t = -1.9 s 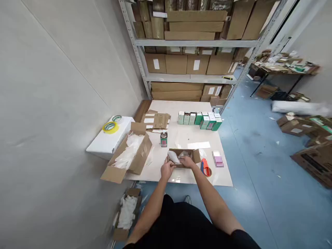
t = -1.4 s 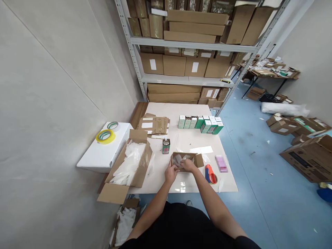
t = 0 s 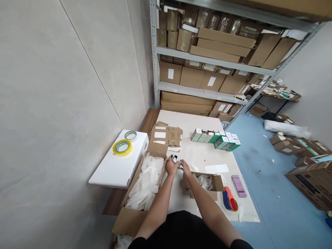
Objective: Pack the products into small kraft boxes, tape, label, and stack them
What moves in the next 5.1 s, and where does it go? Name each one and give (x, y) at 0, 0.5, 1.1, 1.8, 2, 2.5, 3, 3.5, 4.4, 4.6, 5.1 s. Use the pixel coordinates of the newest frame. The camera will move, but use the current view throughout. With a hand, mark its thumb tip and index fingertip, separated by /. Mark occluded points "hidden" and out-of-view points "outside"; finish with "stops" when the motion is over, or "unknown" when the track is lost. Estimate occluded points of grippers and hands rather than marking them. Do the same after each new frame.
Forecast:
small kraft box: (203, 185) (203, 185) (203, 185) (203, 182) (205, 186) (204, 189) (190, 197) (181, 203) (180, 203) (184, 200) (205, 189)
green and white product box: (177, 162) (194, 162) (204, 183) (200, 181) (201, 185) (201, 189) (187, 197) (176, 204) (173, 204) (178, 201) (196, 191)
white packing paper strips: hidden hidden hidden hidden hidden hidden hidden (145, 192) (144, 192) (158, 184) (206, 184)
left hand: (177, 161)/(172, 156) (188, 159)/(187, 157) (197, 180)/(194, 174) (196, 192)/(196, 170) (200, 197)/(197, 175) (201, 206)/(201, 205) (185, 215)/(186, 214) (175, 222)/(178, 221) (174, 222)/(177, 221) (178, 219)/(180, 219) (198, 204)/(200, 203)

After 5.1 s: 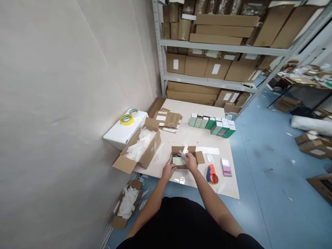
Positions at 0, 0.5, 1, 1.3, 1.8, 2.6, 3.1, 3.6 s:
small kraft box: (184, 158) (188, 162) (189, 162) (185, 161) (185, 159) (184, 160) (194, 162) (195, 163)
green and white product box: (179, 161) (187, 163) (189, 163) (185, 162) hidden hidden hidden hidden
white packing paper strips: (184, 154) (188, 160) (189, 161) (185, 160) (185, 158) hidden hidden hidden
orange and blue tape dispenser: (212, 175) (212, 175) (212, 175) (212, 175) (212, 175) (212, 175) (211, 167) (209, 171)
left hand: (175, 168)/(177, 167) (178, 167)/(173, 161) (180, 173)/(179, 159) (175, 172)/(178, 158) (175, 160)/(176, 155) (174, 163)/(179, 154) (184, 165)/(186, 158) (186, 167)/(186, 159)
right hand: (185, 156)/(184, 156) (202, 166)/(203, 161) (200, 167)/(202, 162) (192, 173)/(194, 163) (192, 169)/(195, 165) (194, 167)/(202, 166) (212, 166)/(213, 163) (217, 172)/(216, 171)

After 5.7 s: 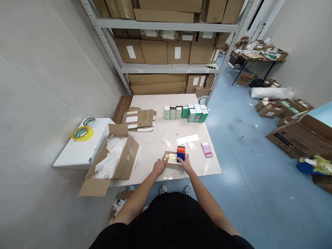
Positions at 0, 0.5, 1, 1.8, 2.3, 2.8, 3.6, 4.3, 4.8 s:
small kraft box: (174, 159) (173, 162) (172, 163) (172, 163) (172, 163) (175, 162) (178, 161) (176, 160) (163, 160)
orange and blue tape dispenser: (181, 154) (180, 157) (177, 158) (178, 160) (176, 160) (178, 160) (189, 159) (197, 164) (171, 157)
left hand: (165, 166)/(169, 158) (170, 153)/(171, 153) (177, 151)/(176, 150) (160, 155)/(161, 155) (160, 158)/(161, 159) unknown
right hand: (179, 158)/(180, 154) (177, 161)/(178, 156) (176, 162)/(177, 158) (177, 162)/(183, 163) (174, 163)/(181, 162) (175, 162)/(181, 160) (188, 160)/(193, 157) (196, 163)/(202, 165) (170, 156)/(176, 158)

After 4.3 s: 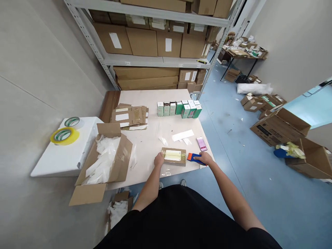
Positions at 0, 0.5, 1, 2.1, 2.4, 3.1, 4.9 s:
small kraft box: (174, 156) (161, 157) hidden (175, 154) (170, 155) (158, 159) (166, 153)
orange and blue tape dispenser: (195, 158) (171, 153) (162, 152) (195, 154) (188, 155) (162, 156) (182, 151)
left hand: (161, 152)/(163, 155) (152, 150)/(152, 149) unknown
right hand: (194, 158)/(199, 159) (168, 153)/(175, 154) (158, 151)/(166, 151) (194, 153)/(201, 155) (187, 153)/(194, 156) (160, 155)/(167, 156) (180, 150)/(186, 153)

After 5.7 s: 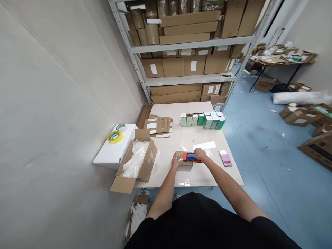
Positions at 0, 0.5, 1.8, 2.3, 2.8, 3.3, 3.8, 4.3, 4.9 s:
small kraft box: (184, 160) (185, 158) (184, 155) (181, 155) (182, 149) (191, 144) (184, 145) (186, 145) (189, 148)
orange and blue tape dispenser: (190, 157) (204, 158) (210, 164) stops
white label sheet: (210, 145) (210, 145) (210, 145) (210, 145) (210, 145) (210, 145) (210, 145) (210, 143) (215, 138)
white label strip: (198, 147) (198, 147) (198, 147) (198, 147) (198, 147) (198, 147) (198, 147) (200, 142) (207, 136)
left hand: (179, 153)/(176, 152) (179, 153)/(176, 151) (178, 152)/(176, 150) (179, 150)/(177, 149) (181, 157)/(175, 148) (195, 152)/(192, 146) (190, 155)/(184, 148) (192, 156)/(188, 149) (211, 135)/(209, 136)
right hand: (188, 155)/(195, 156) (201, 157)/(207, 157) (202, 157)/(200, 159) (189, 151)/(189, 156) (194, 153)/(193, 154) (207, 142)/(206, 139) (202, 146)/(205, 145) (203, 144)/(204, 145) (222, 134)/(222, 138)

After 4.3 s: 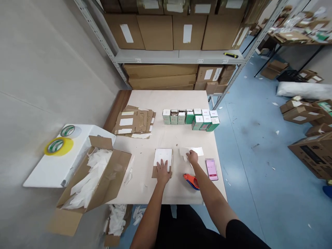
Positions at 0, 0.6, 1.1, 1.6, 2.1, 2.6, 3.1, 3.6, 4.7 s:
small kraft box: (163, 162) (163, 171) stops
white label sheet: (197, 151) (202, 153) (215, 152) (194, 153) (169, 151) (175, 151) (183, 163) (180, 160) (181, 160)
white label strip: (185, 151) (192, 153) (195, 152) (199, 157) (203, 162) stops
left hand: (172, 171)/(168, 160) (196, 153)/(195, 152) (201, 148)/(199, 145) (190, 164)/(188, 159) (174, 165)/(173, 160) (179, 166)/(178, 159) (187, 166)/(187, 163) (180, 170)/(184, 164) (181, 170)/(184, 162)
right hand: (188, 154)/(189, 156) (211, 154)/(211, 157) (224, 159)/(220, 156) (199, 160)/(200, 154) (183, 166)/(182, 164) (187, 167)/(187, 166) (189, 168)/(187, 167) (186, 168)/(183, 166) (185, 171)/(184, 170)

